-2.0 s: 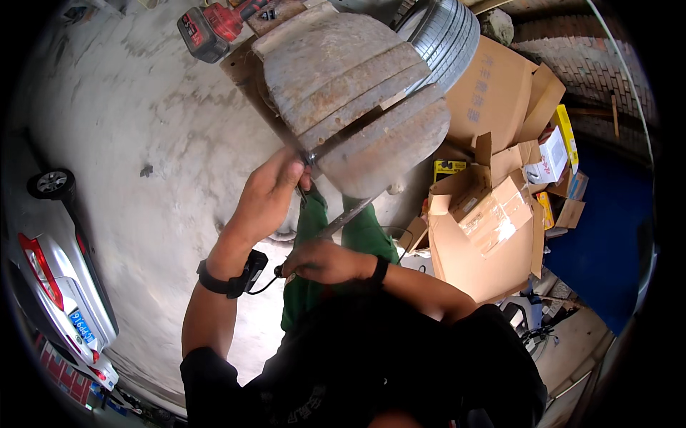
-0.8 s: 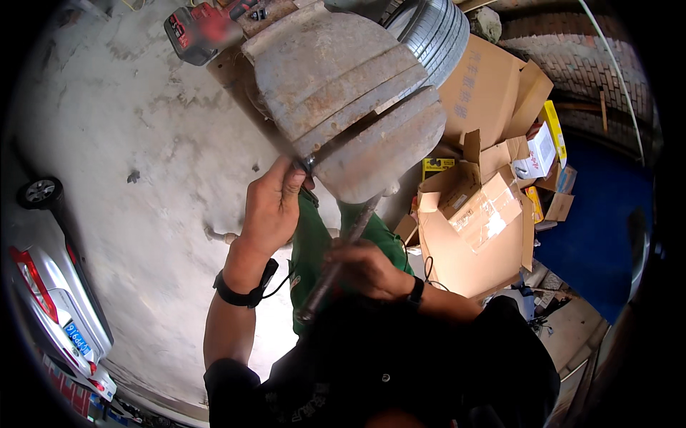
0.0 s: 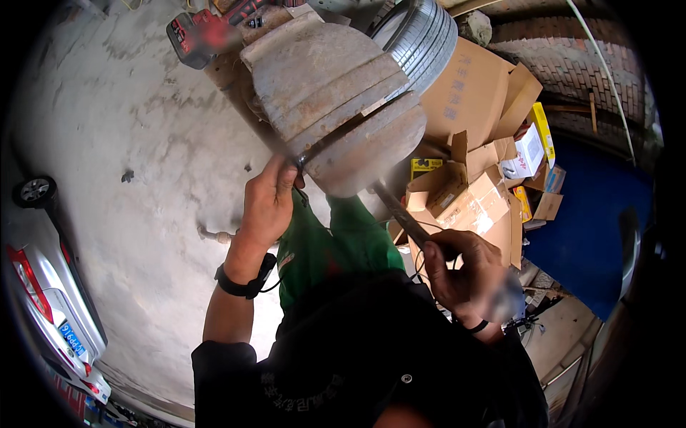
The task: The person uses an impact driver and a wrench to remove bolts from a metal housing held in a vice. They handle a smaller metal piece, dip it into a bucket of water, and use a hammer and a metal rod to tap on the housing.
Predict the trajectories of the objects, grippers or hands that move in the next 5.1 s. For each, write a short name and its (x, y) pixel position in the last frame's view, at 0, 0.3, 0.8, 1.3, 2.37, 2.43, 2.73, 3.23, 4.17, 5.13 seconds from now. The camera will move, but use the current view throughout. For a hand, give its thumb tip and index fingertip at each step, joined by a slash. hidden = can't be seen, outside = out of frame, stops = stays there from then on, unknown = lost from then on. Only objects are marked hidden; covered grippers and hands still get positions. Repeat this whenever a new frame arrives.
steel vise handle bar: (413, 225) (404, 217) (395, 182) (383, 186) (432, 141) (441, 142) (451, 180) (339, 238) (441, 189) (353, 177)
metal ring wrench: (297, 184) (298, 183) (289, 174) (286, 175) (302, 156) (307, 153) (305, 150) (290, 136) (302, 142) (293, 167)
small round metal fitting: (301, 162) (301, 165) (296, 167) (291, 170) (308, 150) (315, 148) (311, 145) (298, 133) (308, 140) (296, 163)
left hand: (295, 164)/(297, 170) (295, 167)/(297, 171) (291, 173)/(289, 175) (295, 179)/(279, 177) (310, 160)/(302, 158) (316, 156)/(306, 156) (313, 155)/(302, 157) (298, 142)/(288, 141) (302, 146)/(299, 144) (300, 172)/(288, 154)
right hand: (432, 240)/(444, 232) (400, 224)/(405, 209) (389, 178)/(390, 160) (375, 183)/(368, 172) (436, 132)/(431, 135) (445, 140)/(441, 143) (425, 188)/(424, 179) (347, 248)/(338, 235) (411, 178)/(424, 177) (364, 134)/(357, 134)

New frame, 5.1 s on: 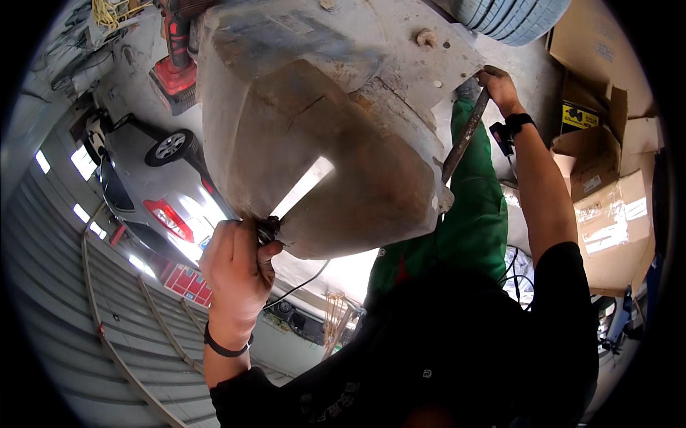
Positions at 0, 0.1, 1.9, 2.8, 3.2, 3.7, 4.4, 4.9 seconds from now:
steel vise handle bar: (465, 137) (455, 146) (429, 144) (483, 148) (471, 156) (502, 148) (512, 149) (511, 136)
metal ring wrench: (263, 234) (263, 239) (264, 206) (261, 203) (269, 208) (278, 230) (276, 247) (281, 241)
small round metal fitting: (271, 225) (272, 225) (292, 183) (282, 179) (282, 198) (291, 219) (283, 239) (291, 231)
left hand: (277, 233)/(255, 222) (282, 239)/(255, 228) (260, 220)/(256, 209) (264, 213)/(254, 208) (267, 215)/(264, 230) (281, 228)/(267, 244) (280, 240)/(266, 254) (282, 237)/(267, 249)
right hand: (481, 76)/(473, 74) (457, 89)/(450, 88) (393, 169)/(382, 170) (584, 163)/(579, 115) (557, 144)/(553, 129) (555, 139)/(552, 130) (539, 125)/(543, 119) (528, 124)/(529, 112)

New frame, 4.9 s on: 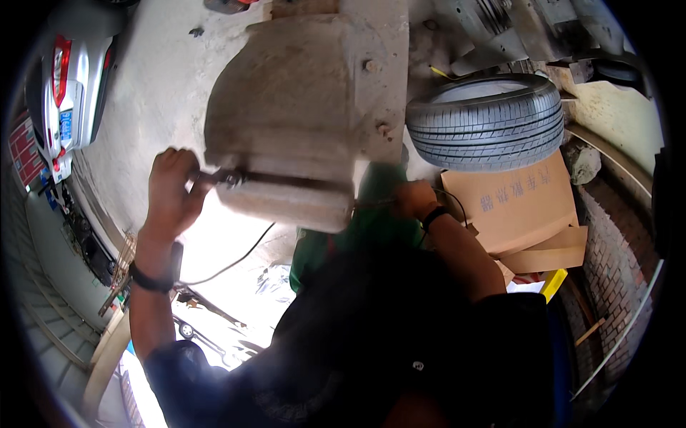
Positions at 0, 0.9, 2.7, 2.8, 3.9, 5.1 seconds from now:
steel vise handle bar: (375, 202) (390, 188) (356, 198) (350, 205) (345, 200) (345, 200)
metal ring wrench: (209, 178) (216, 162) (217, 163) (218, 156) (216, 121) (467, 246)
small round metal fitting: (233, 178) (242, 166) (250, 156) (250, 156) (250, 156) hidden
left hand: (211, 175)/(193, 176) (224, 159)/(196, 167) (214, 164)/(200, 174) (216, 158)/(203, 163) (224, 222)/(222, 211) (260, 154)/(250, 133)
right hand: (394, 205)/(399, 199) (400, 197)/(406, 186) (376, 220)/(382, 207) (345, 233)/(347, 222) (221, 116)/(207, 110) (456, 248)/(449, 241)

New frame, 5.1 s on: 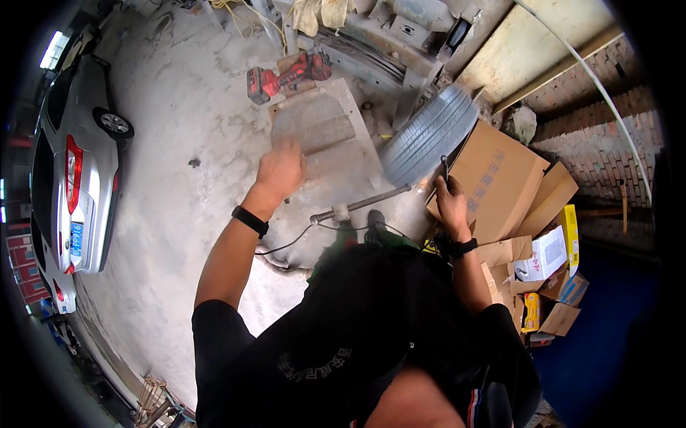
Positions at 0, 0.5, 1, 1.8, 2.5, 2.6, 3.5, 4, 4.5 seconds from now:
metal ring wrench: (446, 174) (445, 179) (437, 160) (428, 159) (427, 170) (429, 175) (438, 190) stops
left hand: (304, 155)/(295, 148) (299, 164)/(296, 153) (315, 153)/(308, 141) (316, 148)/(310, 141) (304, 150)/(295, 147) (304, 155)/(296, 153) (299, 158)/(291, 151) (300, 147)/(292, 144) (304, 147)/(292, 150)
right hand: (439, 177)/(436, 184) (437, 180)/(435, 182) (431, 162)/(431, 170) (425, 166)/(425, 171) (423, 174)/(426, 180) (424, 178)/(428, 185) (434, 193)/(435, 198) stops

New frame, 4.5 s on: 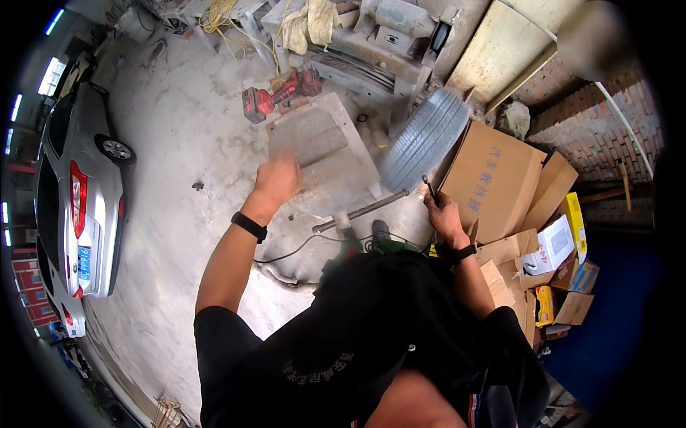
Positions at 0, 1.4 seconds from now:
metal ring wrench: (431, 192) (407, 200)
right hand: (428, 195)/(431, 199) (410, 192)/(407, 196)

